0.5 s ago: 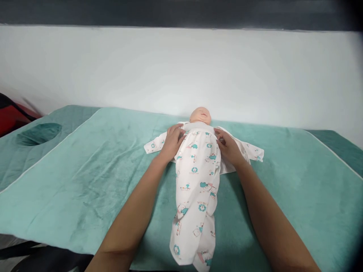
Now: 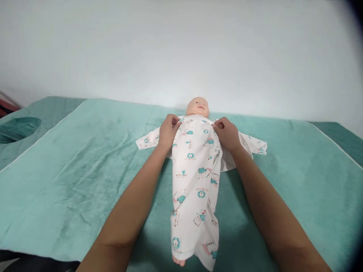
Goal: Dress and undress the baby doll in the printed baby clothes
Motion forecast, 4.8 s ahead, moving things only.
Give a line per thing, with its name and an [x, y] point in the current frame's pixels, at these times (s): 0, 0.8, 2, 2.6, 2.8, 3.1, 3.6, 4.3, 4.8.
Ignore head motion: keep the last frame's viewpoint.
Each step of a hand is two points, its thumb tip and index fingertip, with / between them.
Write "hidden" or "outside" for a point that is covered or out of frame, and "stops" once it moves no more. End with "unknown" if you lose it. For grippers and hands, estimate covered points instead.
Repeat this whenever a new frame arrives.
baby doll: [197, 107] [211, 112] [198, 108] stops
printed baby pants: [196, 178] [201, 183] [195, 192] [190, 189] [189, 188] [190, 189] [192, 187] stops
left hand: [180, 123]/[179, 121] [196, 247]/[193, 225] [169, 254]/[166, 246] [163, 256]/[167, 253] [163, 258]/[168, 255] [157, 261]/[163, 256] outside [203, 134]/[199, 130] [201, 131]/[200, 131]
right hand: [215, 125]/[216, 126] [208, 216]/[209, 195] [210, 171]/[210, 168] [185, 128]/[184, 128] [177, 123]/[174, 120] [179, 124]/[177, 121] [198, 124]/[196, 126] [215, 132]/[219, 134] [218, 134]/[223, 136]

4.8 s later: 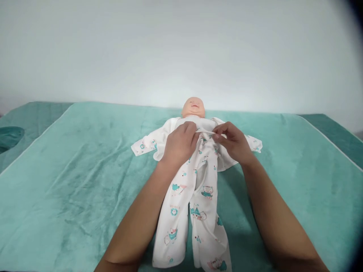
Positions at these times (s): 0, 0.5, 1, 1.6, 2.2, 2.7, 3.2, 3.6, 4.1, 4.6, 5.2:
printed baby pants: [193, 190] [193, 192] [192, 191] [187, 185] [189, 187] [189, 189] [190, 188] [190, 187] [189, 188] [194, 185] [191, 182]
left hand: [197, 133]/[197, 133] [193, 132]/[194, 131] [192, 136]/[194, 135] [170, 127]/[166, 127] [197, 143]/[189, 140] [187, 136]/[185, 142] [188, 134]/[189, 136] [189, 132]/[189, 134] [197, 139]/[194, 139] [191, 134]/[192, 127] [174, 129]/[180, 128]
right hand: [215, 135]/[219, 137] [218, 146]/[222, 150] [211, 128]/[215, 136] [196, 128]/[203, 133] [199, 125]/[203, 128] [200, 124]/[205, 127] [212, 145]/[214, 142] [208, 156]/[206, 149] [215, 146]/[222, 149] [219, 139]/[220, 137] [207, 129]/[207, 131]

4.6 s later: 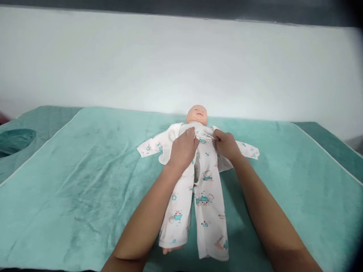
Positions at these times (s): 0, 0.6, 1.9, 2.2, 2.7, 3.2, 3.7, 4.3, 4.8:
printed baby pants: [196, 186] [194, 183] [198, 183] [198, 190] [196, 203] [194, 192] [195, 188] [196, 194] [205, 190]
left hand: [194, 138]/[195, 132] [179, 134]/[184, 132] [182, 204]/[182, 185] [185, 259]/[191, 244] outside [181, 251]/[171, 231] [185, 255]/[181, 240] [164, 227]/[167, 217] [186, 164]/[185, 166]
right hand: [219, 143]/[220, 141] [209, 134]/[209, 136] [207, 248]/[207, 226] [225, 270]/[217, 266] outside [217, 251]/[222, 223] [202, 239]/[212, 213] [220, 242]/[218, 216] [211, 172]/[207, 164]

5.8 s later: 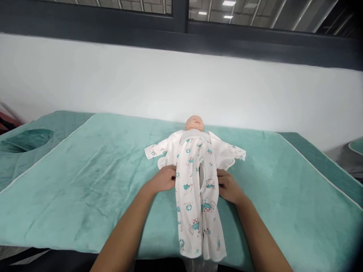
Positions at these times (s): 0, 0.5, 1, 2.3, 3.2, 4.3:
printed baby shirt: [219, 151] [219, 154] [218, 153] [196, 159] stops
left hand: [180, 180]/[180, 186] [162, 155]/[163, 153] [168, 158]/[165, 160] [185, 130]/[184, 132] [195, 132]/[195, 132] [198, 129]/[198, 130]
right hand: [211, 183]/[208, 190] [231, 162]/[232, 158] [228, 146]/[231, 154] [211, 144]/[211, 144] [205, 136]/[204, 137] [201, 130]/[200, 132]

